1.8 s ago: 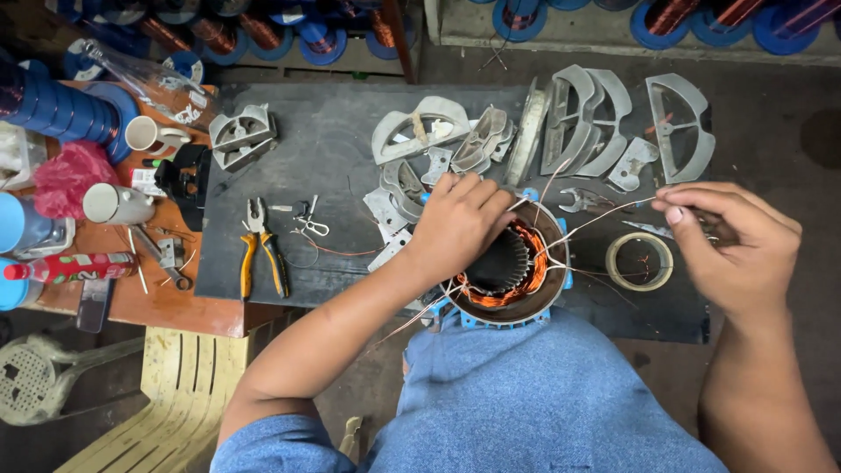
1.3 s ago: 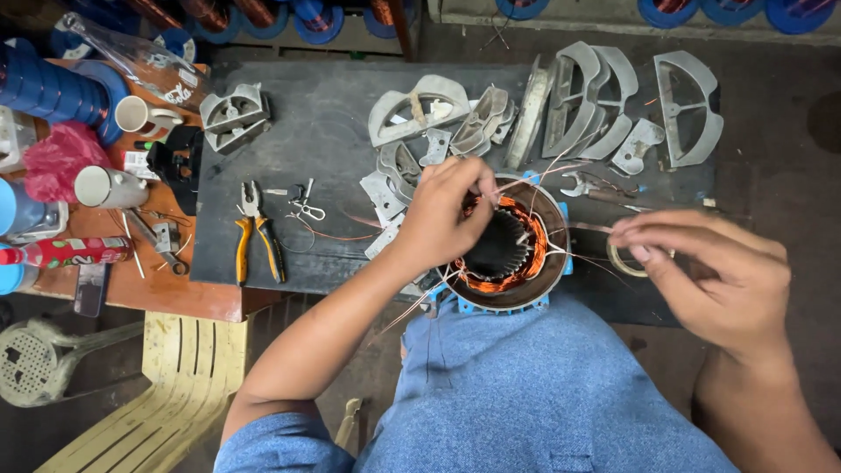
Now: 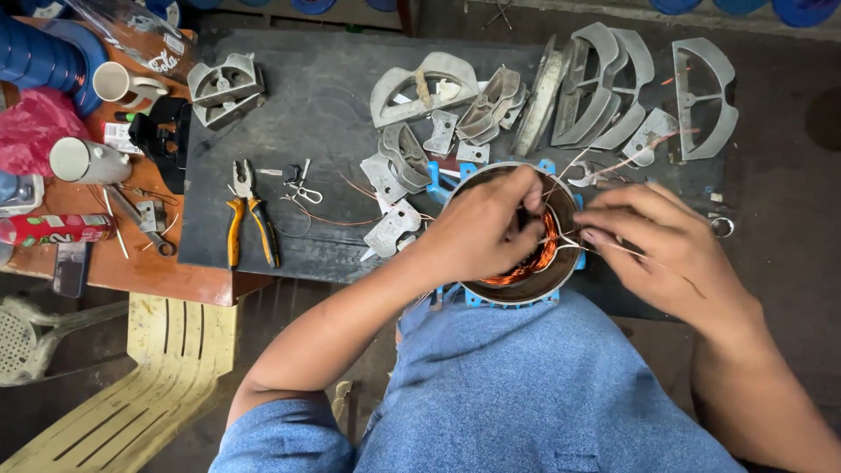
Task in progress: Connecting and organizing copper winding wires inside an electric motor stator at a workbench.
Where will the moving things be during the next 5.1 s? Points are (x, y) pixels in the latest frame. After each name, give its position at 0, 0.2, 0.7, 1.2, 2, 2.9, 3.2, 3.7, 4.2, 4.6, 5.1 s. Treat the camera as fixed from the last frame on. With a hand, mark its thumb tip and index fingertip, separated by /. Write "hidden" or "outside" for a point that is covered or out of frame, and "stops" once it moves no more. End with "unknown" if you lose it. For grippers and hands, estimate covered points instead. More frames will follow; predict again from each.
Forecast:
long copper lead wires with white sleeves: (591, 240) (596, 247) (584, 213) (557, 213) (582, 218) (607, 204) (619, 204) (597, 214) (578, 220) (572, 150) (557, 197)
left hand: (535, 227)/(533, 211) (545, 254)/(540, 204) (552, 256)/(547, 195) (541, 220)/(545, 196) (526, 199)/(526, 203) (541, 243)/(555, 183) (499, 210)/(542, 156) (532, 237)/(552, 176) (515, 236)/(556, 199) (561, 208)/(548, 178) (528, 222)/(541, 215)
right hand: (586, 234)/(577, 218) (582, 230)/(569, 216) (616, 211)/(606, 206) (579, 221)/(550, 184) (619, 241)/(601, 198) (612, 241)/(607, 229) (649, 231)/(645, 211) (635, 221)/(632, 213) (592, 248)/(587, 236) (592, 140)/(587, 141) (566, 179)/(560, 174)

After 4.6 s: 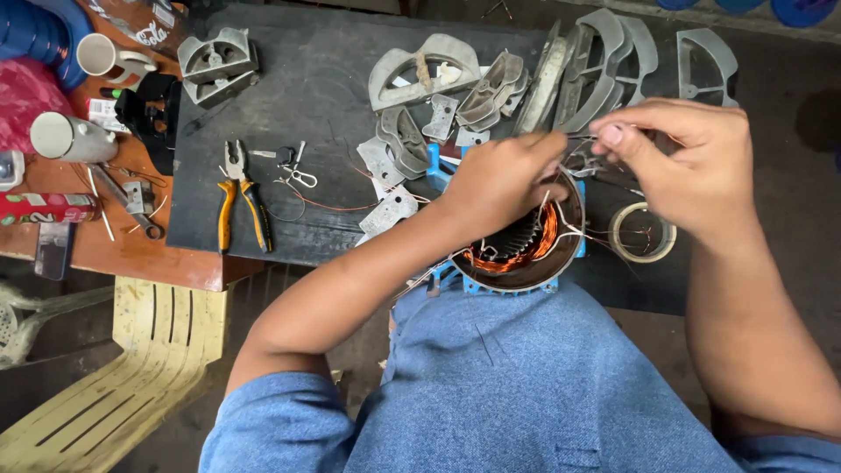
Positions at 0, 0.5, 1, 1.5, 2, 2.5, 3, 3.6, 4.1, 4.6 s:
long copper lead wires with white sleeves: (578, 137) (562, 183) (562, 184) (566, 215) (570, 233) (577, 238) (568, 234) (567, 225) (546, 198) (552, 202)
left hand: (564, 197)/(552, 165) (531, 210)/(544, 202) (526, 203)/(534, 209) (525, 214)/(533, 214) (516, 220)/(521, 227) (515, 222)/(522, 228) (515, 227)/(522, 222) (536, 206)/(542, 211) (542, 205)/(534, 214) (538, 205)/(550, 202)
right hand: (601, 125)/(595, 127) (574, 163)/(568, 158) (589, 170)/(584, 166) (603, 184)/(587, 161) (584, 191)/(567, 184) (569, 148)/(560, 127) (494, 124)/(497, 139) (577, 211)/(552, 194) (556, 200)/(542, 191) (564, 198)/(555, 194)

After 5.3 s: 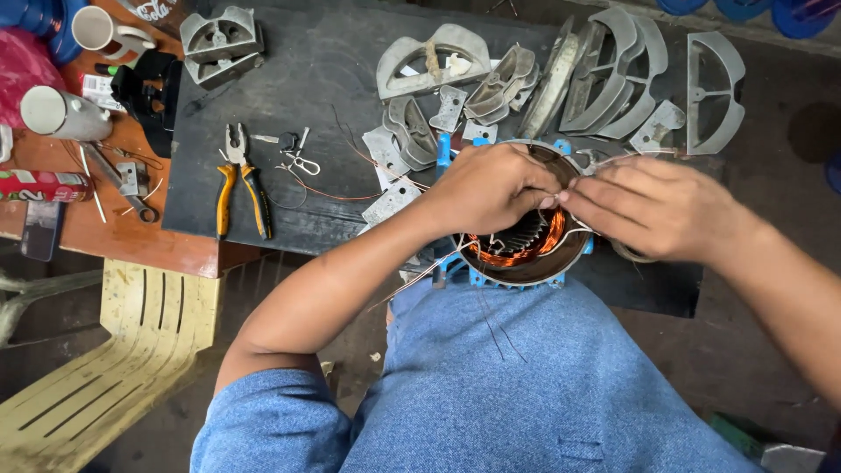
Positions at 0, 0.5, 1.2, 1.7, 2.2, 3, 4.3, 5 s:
left hand: (550, 198)/(560, 202) (550, 193)/(556, 200) (551, 193)/(559, 186) stops
right hand: (585, 205)/(564, 198) (576, 196)/(569, 185) (628, 232)/(608, 222) (585, 187)/(574, 183) (584, 190)/(574, 193) (568, 177)/(584, 178) (579, 182)/(580, 173) (578, 171)/(581, 196)

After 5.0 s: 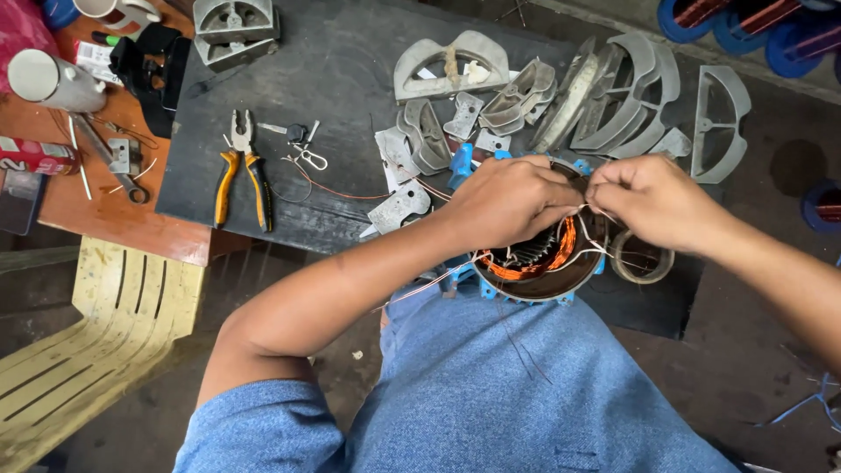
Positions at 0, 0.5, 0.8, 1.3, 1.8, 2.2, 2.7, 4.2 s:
right hand: (597, 192)/(598, 217) (624, 207)/(596, 203) (589, 207)/(594, 205) (643, 201)/(609, 198) (600, 193)/(605, 207) (598, 206)/(590, 218) (657, 257)/(638, 259) (627, 238)/(645, 257)

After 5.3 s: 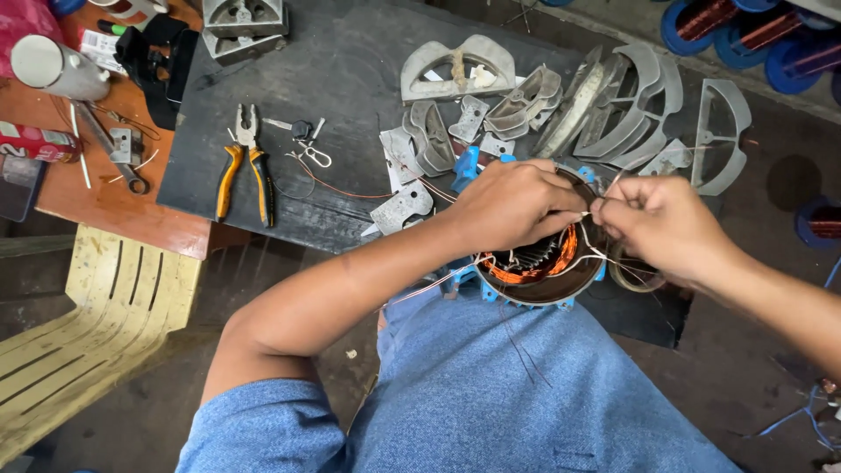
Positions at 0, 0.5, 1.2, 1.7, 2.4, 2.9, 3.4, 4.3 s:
long copper lead wires with white sleeves: (593, 213) (593, 213) (603, 212) (592, 217) (609, 218) (692, 196) (679, 197) (679, 197)
thin copper lead wires with white sleeves: (618, 263) (618, 263) (618, 263) (618, 263) (618, 263) (618, 263) (618, 263) (612, 185)
left hand: (580, 221)/(582, 215) (580, 216)/(586, 213) (575, 218)/(585, 213) (581, 221)/(588, 216) (582, 219)/(588, 212) (576, 201)/(597, 196) (522, 261)/(527, 242) (552, 245)/(544, 243)
right hand: (597, 207)/(615, 230) (615, 216)/(601, 207) (643, 216)/(611, 218) (594, 212)/(613, 232) (642, 227)/(619, 219) (786, 182)/(774, 183) unknown

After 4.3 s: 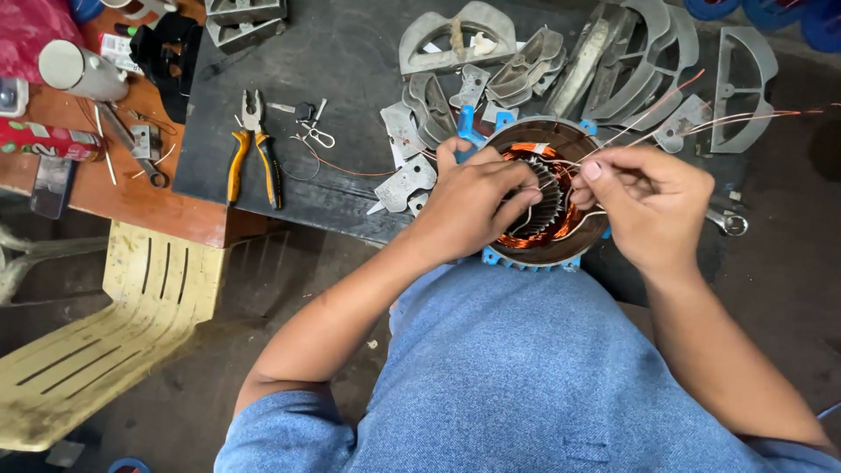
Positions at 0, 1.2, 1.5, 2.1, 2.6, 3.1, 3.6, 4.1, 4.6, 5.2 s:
thin copper lead wires with white sleeves: (611, 138) (558, 187) (557, 187) (566, 222) (588, 236) (569, 210) (569, 218) (588, 243) (589, 233) (591, 234)
left hand: (540, 195)/(533, 195) (531, 197)/(538, 200) (524, 197)/(530, 203) (510, 209)/(508, 212) (507, 206)/(514, 210) (507, 207)/(519, 212) (505, 210)/(514, 216) (503, 217)/(514, 220) stops
right hand: (585, 167)/(588, 160) (573, 195)/(548, 188) (541, 204)/(536, 199) (542, 214)/(542, 227) (553, 216)/(551, 230) (566, 214)/(529, 195) (518, 221)/(520, 200) (554, 208)/(550, 220) (566, 212)/(572, 212) (571, 231)/(570, 219)

